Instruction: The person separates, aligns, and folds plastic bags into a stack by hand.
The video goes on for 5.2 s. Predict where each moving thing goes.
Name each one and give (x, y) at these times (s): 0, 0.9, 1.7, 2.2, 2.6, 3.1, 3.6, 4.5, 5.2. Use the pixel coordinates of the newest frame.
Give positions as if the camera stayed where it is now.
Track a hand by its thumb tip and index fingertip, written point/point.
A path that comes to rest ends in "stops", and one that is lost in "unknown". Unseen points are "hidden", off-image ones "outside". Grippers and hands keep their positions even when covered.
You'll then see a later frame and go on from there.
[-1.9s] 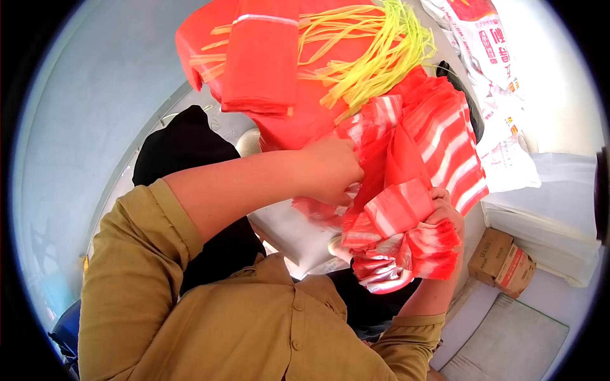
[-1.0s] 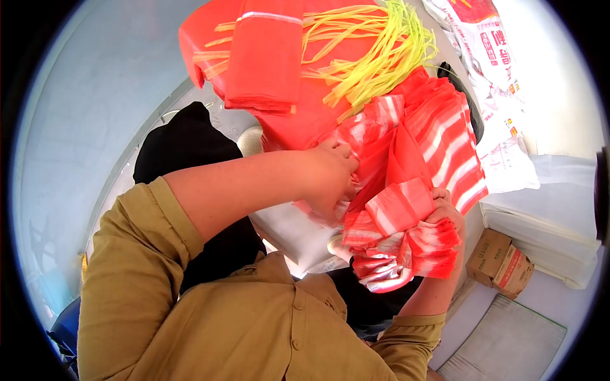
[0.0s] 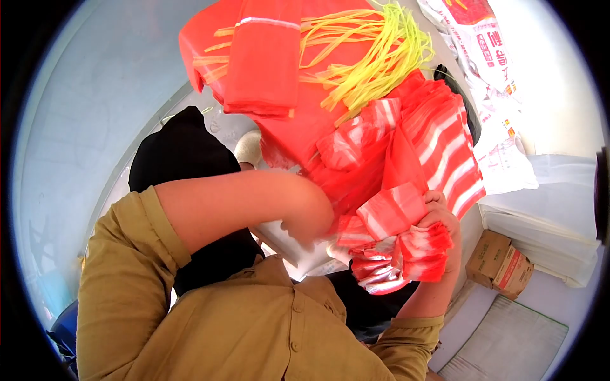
loose stack of red and white plastic bags: (400, 183) (400, 182) (401, 181) (400, 170) (399, 169) (395, 165) (405, 173) (418, 171) (420, 177)
left hand: (305, 246)/(299, 232) (343, 165)/(346, 162) (304, 229)/(305, 217) (313, 193)/(313, 178) (291, 235)/(284, 222) (284, 198)/(282, 189) (342, 157)/(349, 148) (368, 167)/(374, 158) (363, 203)/(357, 195)
right hand: (406, 234)/(414, 228) (407, 246)/(404, 224) (388, 238)/(387, 227) (363, 226)/(346, 221) (351, 210)/(332, 183) (344, 204)/(340, 195) (423, 229)/(423, 221) (445, 220)/(438, 214) (449, 218)/(441, 211)

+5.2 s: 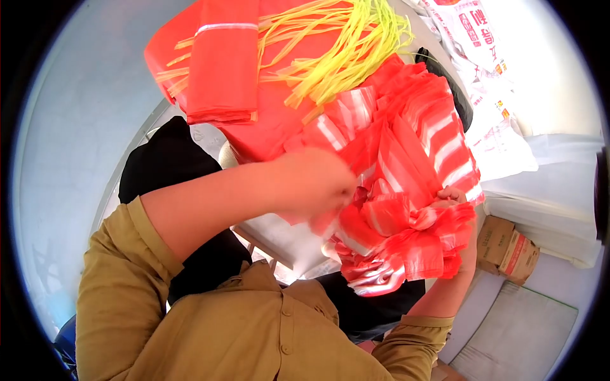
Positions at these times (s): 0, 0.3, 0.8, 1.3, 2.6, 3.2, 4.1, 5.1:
loose stack of red and white plastic bags: (400, 173) (400, 172) (395, 166) (387, 158) (392, 158) (395, 160) (394, 157) (396, 149)
left hand: (338, 208)/(332, 198) (336, 183)/(343, 162) (350, 201)/(356, 162) (358, 168)/(367, 191) (351, 174)/(349, 157) (315, 169)/(318, 163) (332, 189)/(328, 184) (366, 106)/(367, 81)
right hand: (438, 216)/(428, 208) (439, 216)/(431, 208) (380, 232)/(368, 223) (359, 230)/(349, 204) (356, 219)/(360, 212) (352, 225)/(358, 195) (376, 221)/(373, 219) (378, 223)/(373, 219)

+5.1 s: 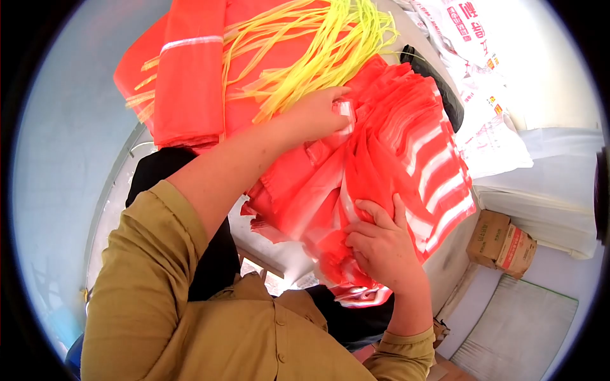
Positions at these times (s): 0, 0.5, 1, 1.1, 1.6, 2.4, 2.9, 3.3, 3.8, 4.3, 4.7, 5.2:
loose stack of red and white plastic bags: (379, 167) (378, 172) (377, 179) (376, 178) (376, 179) (378, 177) (378, 179) (376, 183) (373, 174) stops
left hand: (345, 120)/(346, 89) (340, 118)/(339, 111) (320, 182)/(315, 179) (308, 210)/(303, 204) (339, 147)/(346, 132) (303, 205)/(302, 200) (314, 178)/(313, 156) (326, 214)/(331, 176) (315, 243)/(325, 239) (330, 152)/(342, 135) (325, 155)/(327, 151) (321, 213)/(324, 210)
right hand: (360, 247)/(355, 244) (361, 245)/(354, 243) (359, 246)/(355, 244) (358, 246)/(353, 244) (360, 245)/(354, 243) (358, 246)/(353, 243) (357, 247)/(353, 243) (345, 244)/(343, 220) (335, 232)/(341, 210) (355, 230)/(358, 228) (362, 222)/(365, 224) (367, 220)/(370, 220)

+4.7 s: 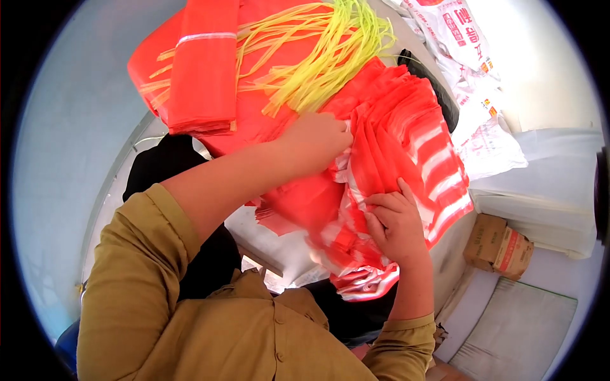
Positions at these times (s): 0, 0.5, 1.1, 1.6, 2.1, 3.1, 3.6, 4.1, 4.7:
left hand: (333, 150)/(334, 146) (328, 206)/(331, 203) (328, 190)/(329, 181) (321, 212)/(326, 205) (335, 154)/(338, 146) (346, 206)/(334, 180) (345, 181)/(334, 181) (338, 212)/(329, 205) (331, 144)/(325, 128)

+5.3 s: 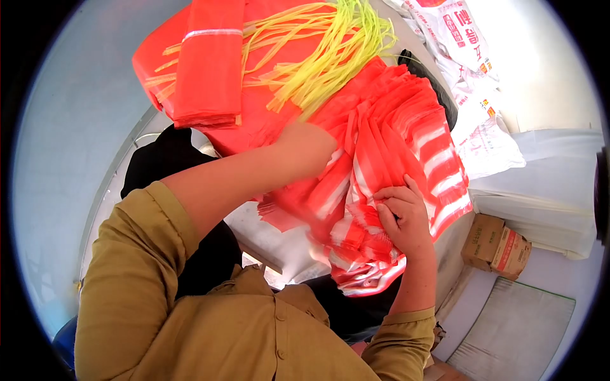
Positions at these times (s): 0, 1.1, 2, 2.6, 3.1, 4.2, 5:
left hand: (320, 158)/(313, 157) (341, 150)/(322, 135) (334, 141)/(324, 140) (317, 176)/(309, 175) (326, 148)/(321, 136) (348, 144)/(335, 139) (338, 185)/(335, 181)
right hand: (380, 206)/(380, 204) (378, 207)/(379, 207) (375, 202)/(376, 205) (377, 203)/(376, 205) (375, 203)/(374, 204) (398, 192)/(396, 201) (397, 191)/(394, 201)

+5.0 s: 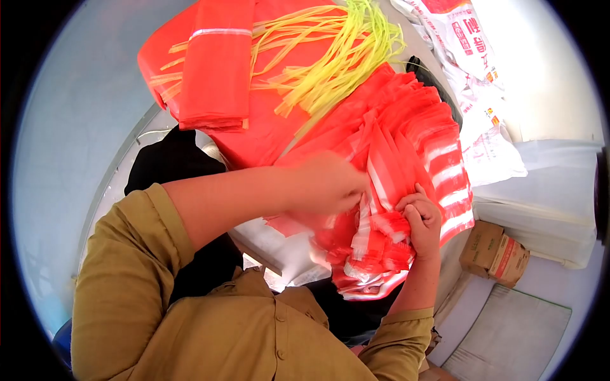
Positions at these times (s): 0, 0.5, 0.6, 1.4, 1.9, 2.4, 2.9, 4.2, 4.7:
left hand: (349, 199)/(346, 195) (364, 137)/(358, 122) (366, 139)/(361, 121) (362, 165)/(369, 153) (334, 208)/(344, 205) (345, 202)/(347, 190) (360, 152)/(361, 127) (363, 145)/(355, 126) (345, 168)/(343, 160)
right hand: (407, 206)/(403, 215) (406, 206)/(403, 214) (406, 207)/(403, 215) (409, 206)/(409, 217) (407, 204)/(403, 213) (407, 204)/(403, 213) (405, 205)/(404, 216) (403, 206)/(399, 214) (385, 221)/(385, 212)

